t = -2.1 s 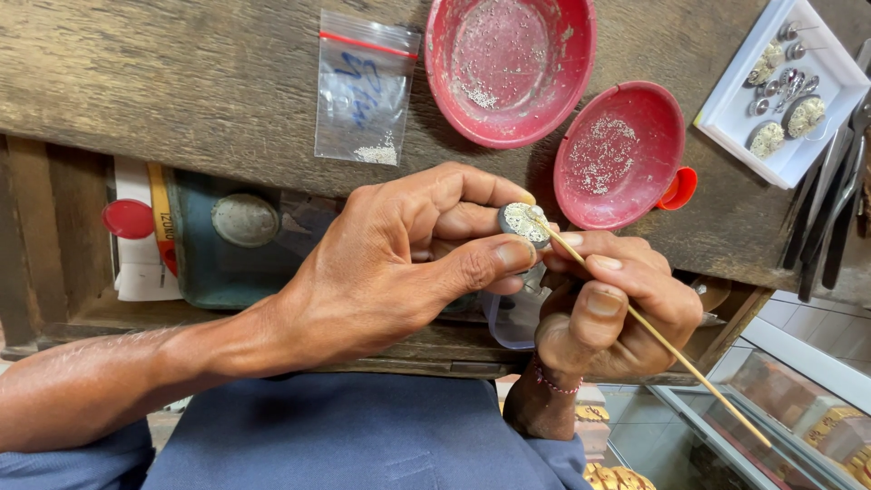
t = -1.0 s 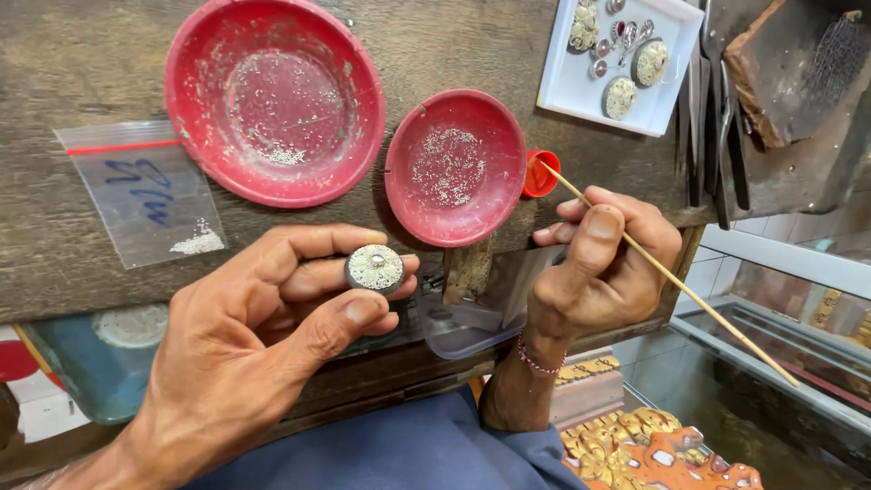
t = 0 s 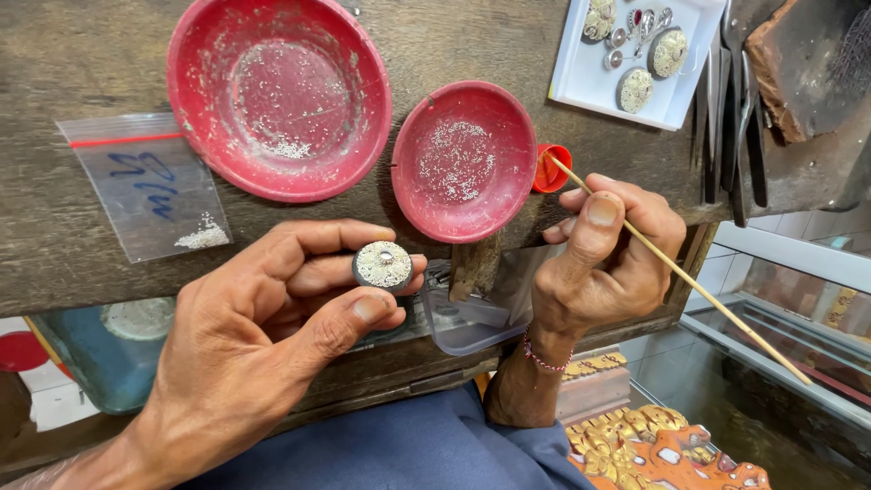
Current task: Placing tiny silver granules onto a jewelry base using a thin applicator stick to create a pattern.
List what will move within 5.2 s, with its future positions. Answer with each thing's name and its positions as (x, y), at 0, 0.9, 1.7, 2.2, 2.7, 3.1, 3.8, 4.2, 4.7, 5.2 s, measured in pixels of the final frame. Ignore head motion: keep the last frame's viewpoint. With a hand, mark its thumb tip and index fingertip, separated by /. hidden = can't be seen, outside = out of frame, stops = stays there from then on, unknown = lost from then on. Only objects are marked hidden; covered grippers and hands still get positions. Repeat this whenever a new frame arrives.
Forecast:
round silver jewelry piece on dark base: (382, 265) (370, 270) (361, 272) stops
thin wooden applicator stick: (678, 268) (553, 360) (545, 353) stops
left hand: (380, 305)/(387, 242) (370, 310)/(376, 252) (363, 315)/(370, 257) stops
right hand: (613, 199)/(602, 187) (491, 321)/(496, 286) (477, 316)/(483, 285) (470, 316)/(477, 285) (470, 311)/(475, 286) (471, 314)/(477, 287) (476, 314)/(483, 282) (479, 315)/(485, 284) stops

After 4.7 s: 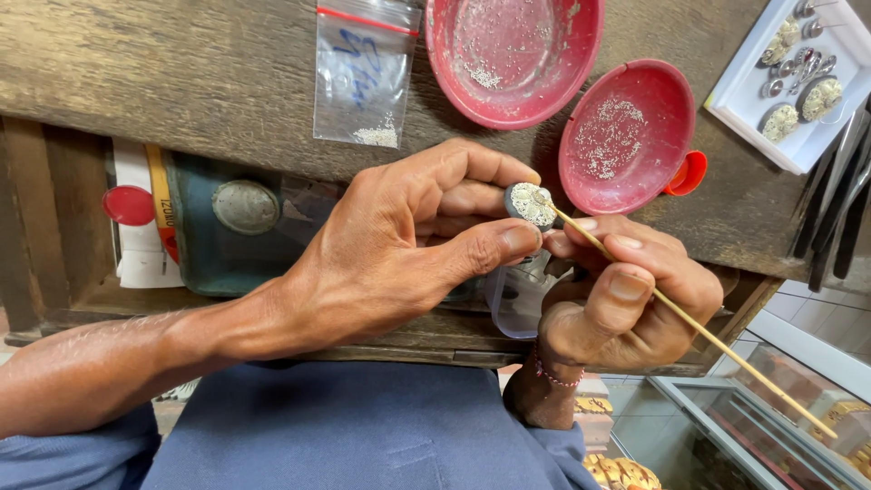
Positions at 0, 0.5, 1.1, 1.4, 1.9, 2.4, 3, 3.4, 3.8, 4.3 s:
left hand: (530, 241)/(536, 194) (529, 241)/(533, 193) (529, 242)/(533, 193) (528, 241)/(532, 192) (527, 240)/(534, 193) (528, 241)/(537, 195) (529, 241)/(539, 191) (522, 235)/(540, 187) (525, 232)/(542, 187) (522, 223)/(546, 189)

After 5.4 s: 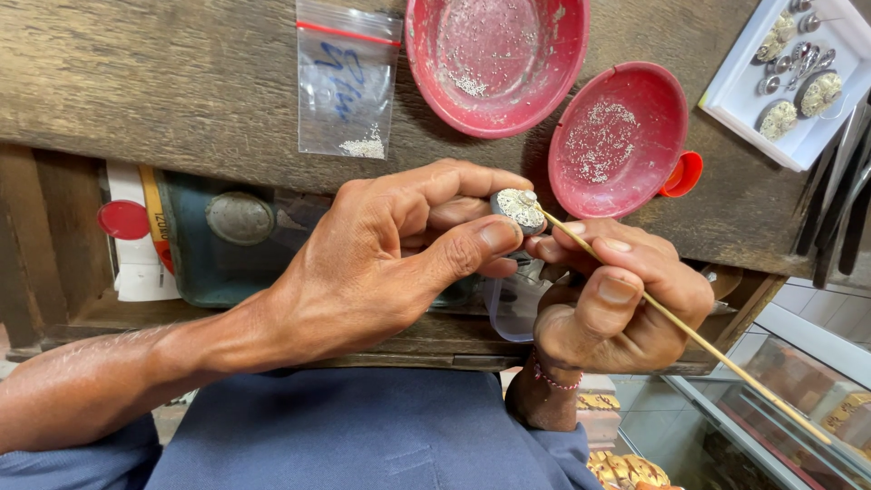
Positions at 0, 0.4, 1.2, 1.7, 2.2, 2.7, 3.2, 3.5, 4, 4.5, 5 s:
left hand: (506, 236)/(533, 200) (508, 235)/(534, 198) (508, 237)/(530, 196) (508, 241)/(531, 196) (508, 239)/(531, 195) (509, 239)/(530, 194) (510, 237)/(532, 199) (510, 235)/(534, 196) (509, 235)/(533, 193) (518, 248)/(521, 201) (518, 247)/(518, 204)

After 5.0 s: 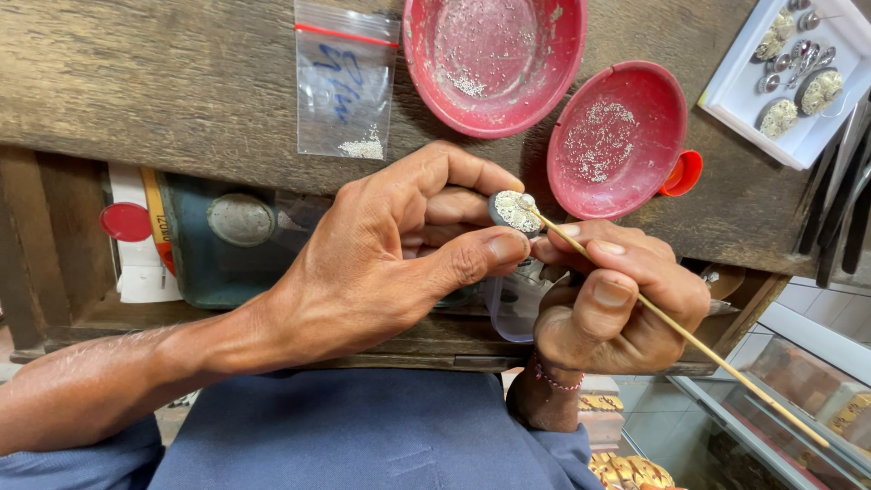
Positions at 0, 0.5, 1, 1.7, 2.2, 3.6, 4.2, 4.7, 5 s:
thin wooden applicator stick: (680, 327) (681, 330) (678, 328) (686, 329) (758, 309) (731, 281) stops
right hand: (619, 273)/(611, 257) (624, 277)/(612, 258) (620, 279)/(611, 258) (625, 277)/(618, 257) (717, 251)/(703, 239) (667, 216)/(649, 209) stops

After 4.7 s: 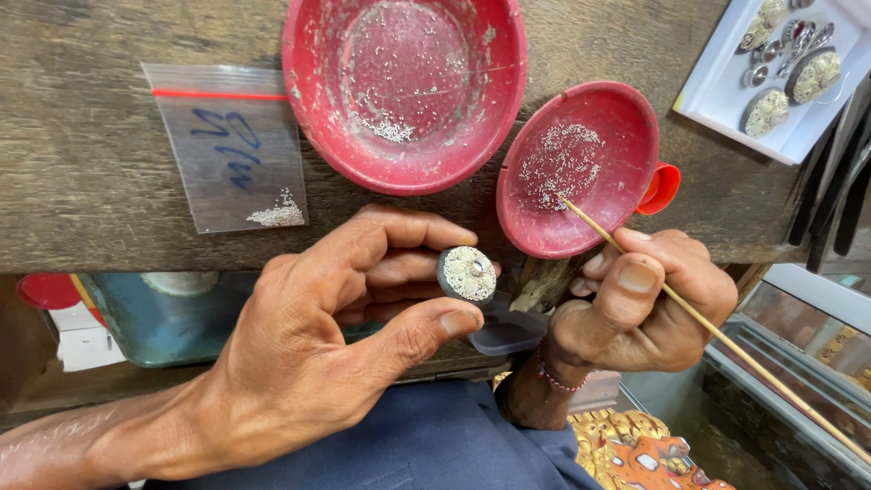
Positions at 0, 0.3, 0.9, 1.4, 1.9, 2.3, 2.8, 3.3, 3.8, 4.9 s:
thin wooden applicator stick: (716, 331) (714, 330) (717, 332) (721, 347) (718, 343) (719, 344) (722, 341) (721, 336) (719, 333) (715, 329)

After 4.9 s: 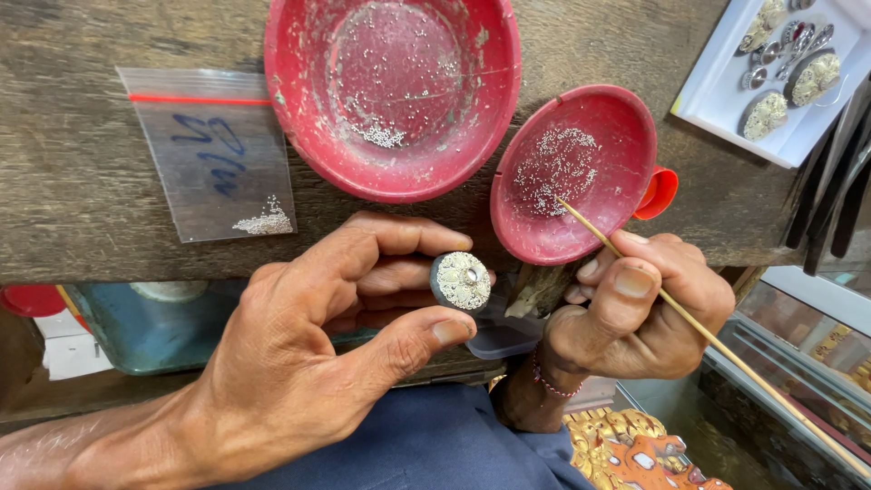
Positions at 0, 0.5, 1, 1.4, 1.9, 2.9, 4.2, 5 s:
thin wooden applicator stick: (713, 338) (711, 338) (724, 355) (767, 363) (780, 373) (800, 368) (792, 341) (790, 345)
right hand: (637, 262)/(626, 240) (634, 261)/(614, 237) (660, 292)/(639, 261) (715, 291)/(686, 269) (731, 305)/(697, 279) (758, 295)/(717, 275) (750, 263)/(713, 242) (755, 272)/(716, 246)

